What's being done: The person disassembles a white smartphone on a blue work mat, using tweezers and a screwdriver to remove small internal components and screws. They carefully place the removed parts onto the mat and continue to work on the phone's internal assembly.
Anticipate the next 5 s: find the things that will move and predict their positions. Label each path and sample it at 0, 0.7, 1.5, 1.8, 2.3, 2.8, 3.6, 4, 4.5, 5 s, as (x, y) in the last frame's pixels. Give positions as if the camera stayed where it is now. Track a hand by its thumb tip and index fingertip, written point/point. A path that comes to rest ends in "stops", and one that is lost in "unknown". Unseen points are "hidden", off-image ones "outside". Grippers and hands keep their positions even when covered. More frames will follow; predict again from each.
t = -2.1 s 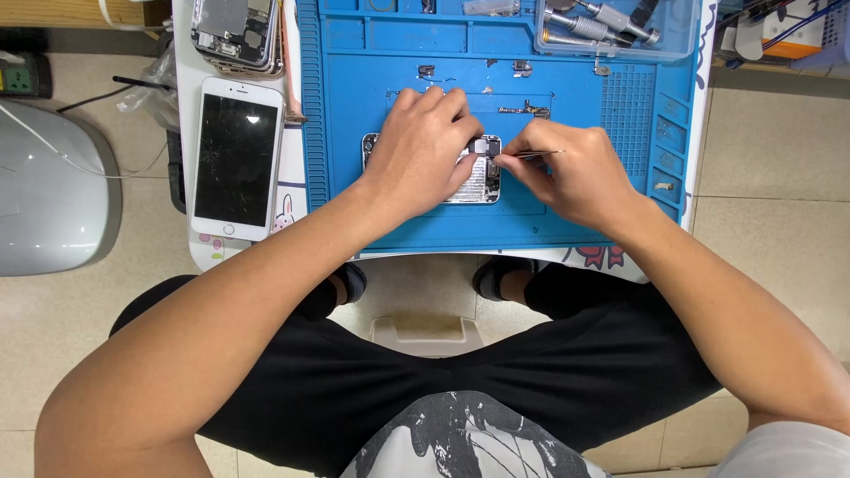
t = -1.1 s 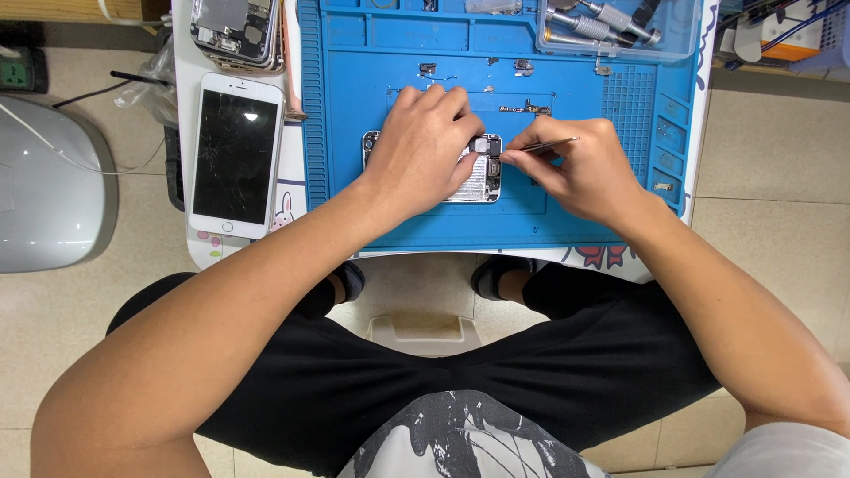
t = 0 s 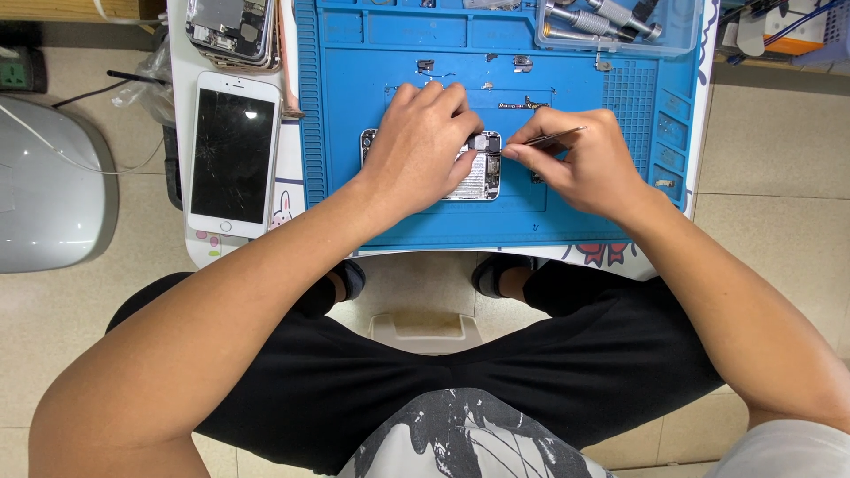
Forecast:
curved metal tweezers: (545, 138) (544, 138) (555, 128) (569, 120) (579, 112) (628, 98) (603, 167) (598, 171) (597, 164) (594, 162)
left hand: (475, 153)/(471, 132) (476, 152)/(472, 132) (468, 160)/(485, 121) (490, 159)/(493, 135) (504, 136)/(498, 140) (517, 134)/(509, 130) (521, 143)/(511, 139) (520, 144)/(512, 136) (522, 144)/(517, 130) (519, 132)/(514, 133)
right hand: (507, 153)/(513, 149) (506, 151)/(512, 148) (514, 139)/(518, 142) (525, 131)/(526, 136) (539, 116)/(539, 127) (583, 106)/(593, 94) (554, 153)/(551, 154) (554, 155)/(547, 156) (557, 148)/(548, 152) (552, 148)/(546, 150)

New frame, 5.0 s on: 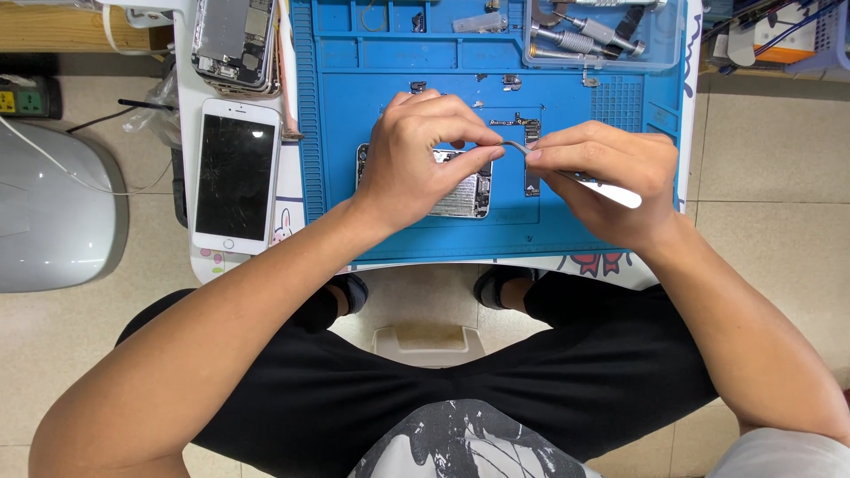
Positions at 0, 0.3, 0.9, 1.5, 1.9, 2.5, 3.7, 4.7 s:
curved metal tweezers: (576, 175) (601, 151) (623, 99) (618, 108) (616, 110) (534, 160) (601, 112) (656, 72)
small silver metal bracket: hidden hidden hidden hidden hidden hidden (519, 128) (591, 76)
left hand: (505, 147)/(500, 149) (484, 182)/(485, 160) (449, 153)/(454, 167) (445, 148)/(450, 167) (446, 147)/(451, 164) (459, 159)/(461, 164) (446, 157)/(451, 170) (462, 161)/(463, 158)
right hand: (537, 162)/(530, 165) (549, 149)/(551, 143) (589, 113)/(590, 106) (584, 123)/(583, 112) (583, 124)/(582, 115) (511, 170)/(506, 162) (558, 121)/(557, 120) (632, 72)/(635, 71)

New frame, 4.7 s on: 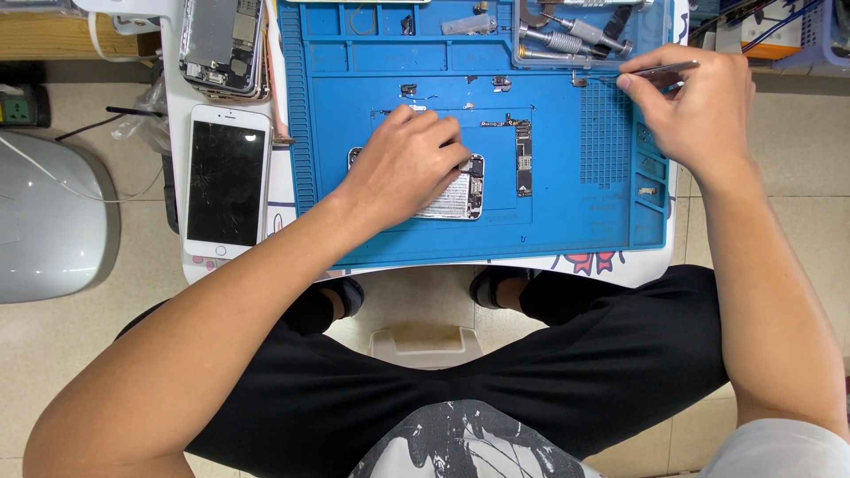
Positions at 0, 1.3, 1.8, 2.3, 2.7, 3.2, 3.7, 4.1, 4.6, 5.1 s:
curved metal tweezers: (645, 72) (616, 155) (610, 142) stops
silver precision screwdriver: (587, 32) (587, 32) (587, 32) (588, 26) (603, 14) (544, 108) (516, 137) (511, 126) (506, 132) (500, 137)
right hand: (622, 72)/(625, 71) (626, 151)/(608, 135) (642, 88)/(625, 85) (609, 31)/(615, 16) (627, 17)/(638, 9) (550, 101)/(558, 96) (502, 140)/(505, 134) (497, 130)/(490, 130) (494, 137)/(490, 135) (489, 144)/(487, 140)

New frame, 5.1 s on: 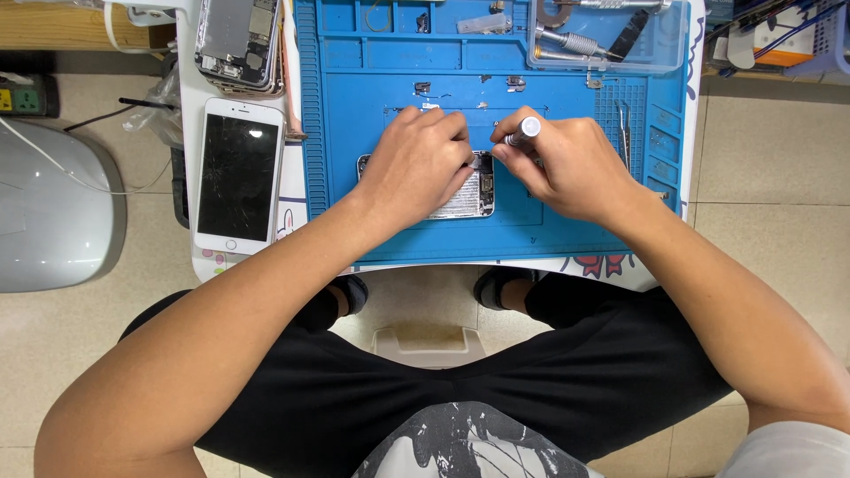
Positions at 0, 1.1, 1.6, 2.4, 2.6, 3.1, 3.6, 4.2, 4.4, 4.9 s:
silver precision screwdriver: (517, 137) (513, 140) (504, 146) (504, 145) (502, 146) (503, 146) (509, 143) (517, 139) (522, 138) (532, 135)
right hand: (504, 143)/(502, 139) (500, 124)/(521, 122) (511, 128)/(506, 122) (518, 134)/(508, 124) (514, 130)/(505, 125) (516, 138)/(506, 127) (488, 141)/(502, 124) (509, 136)/(506, 123) (508, 138)/(510, 121) (516, 138)/(523, 120)

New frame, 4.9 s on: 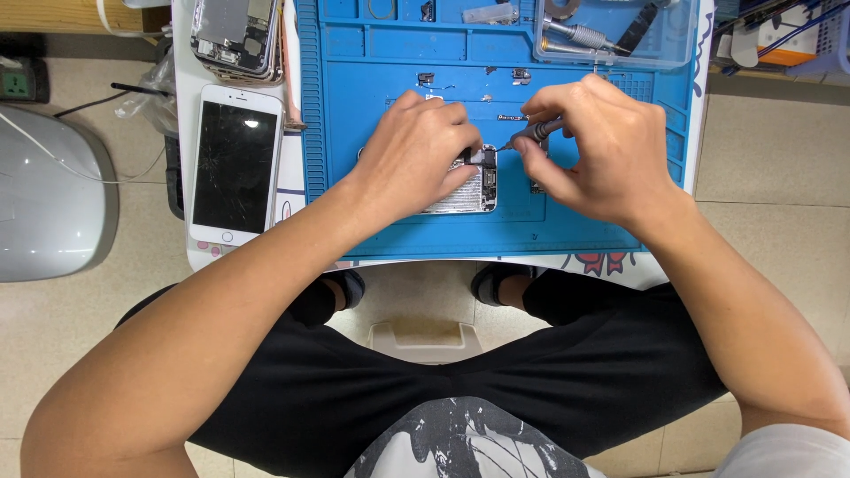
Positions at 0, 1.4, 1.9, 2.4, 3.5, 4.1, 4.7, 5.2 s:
curved metal tweezers: hidden (633, 150) (633, 150) (633, 150) (637, 162) (602, 150) (614, 128) (536, 147)
silver precision screwdriver: (539, 130) (631, 17) (615, 26) stops
left hand: (473, 172)/(469, 152) (463, 153)/(476, 160) (460, 154)/(478, 160) (448, 147)/(449, 165) (456, 152)/(461, 162) (470, 163)/(472, 160) (469, 162)/(476, 154) (465, 162)/(464, 151)
right hand: (523, 133)/(531, 114) (621, 20)/(633, 2) (630, 22)/(623, 18) (663, 45)/(659, 48) (639, 137)/(625, 135) (622, 125)/(590, 117) (559, 139)/(521, 135) (504, 157)/(499, 150)

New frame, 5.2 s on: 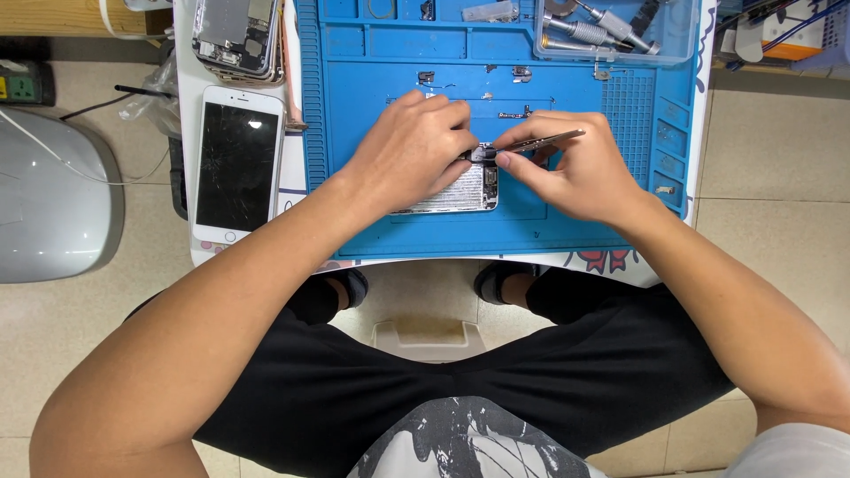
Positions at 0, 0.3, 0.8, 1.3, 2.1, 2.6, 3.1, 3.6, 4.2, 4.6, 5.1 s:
curved metal tweezers: (534, 143) (530, 140) (528, 144) (619, 108) (658, 100) (601, 114) (586, 118) stops
right hand: (502, 154)/(497, 148) (504, 154)/(502, 146) (505, 155)/(502, 151) (567, 127)/(569, 118) (615, 116)/(618, 111) (560, 127)/(563, 115) (548, 130)/(553, 122) stops

